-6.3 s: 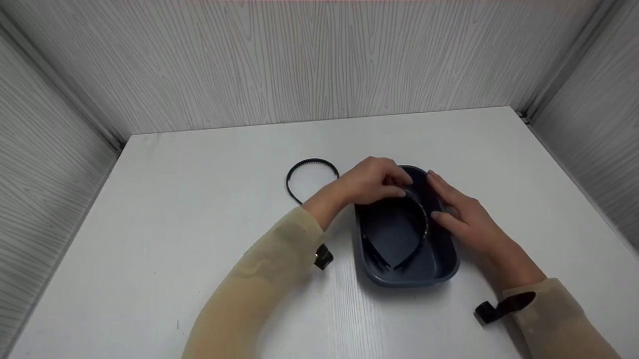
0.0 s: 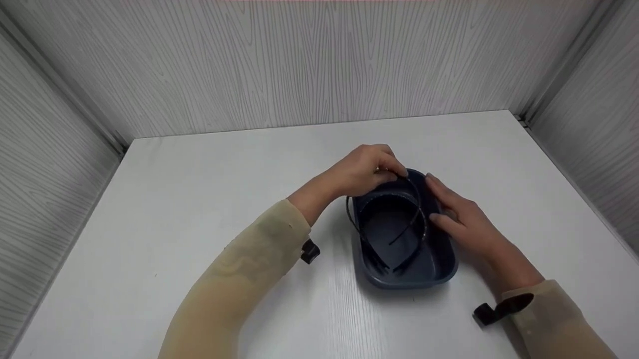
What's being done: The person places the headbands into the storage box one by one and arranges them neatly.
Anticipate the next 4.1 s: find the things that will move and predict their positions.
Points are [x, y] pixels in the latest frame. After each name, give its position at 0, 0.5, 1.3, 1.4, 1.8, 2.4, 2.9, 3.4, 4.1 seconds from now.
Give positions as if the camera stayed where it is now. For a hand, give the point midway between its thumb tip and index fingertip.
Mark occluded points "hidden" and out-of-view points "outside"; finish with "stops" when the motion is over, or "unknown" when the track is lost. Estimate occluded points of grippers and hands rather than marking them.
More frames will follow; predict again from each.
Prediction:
thin black toothed headband: [383, 206] [394, 213] [395, 224] [395, 224] [394, 230] stops
left hand: [397, 172] [411, 180] [416, 193] [416, 193] [414, 196] [411, 194] stops

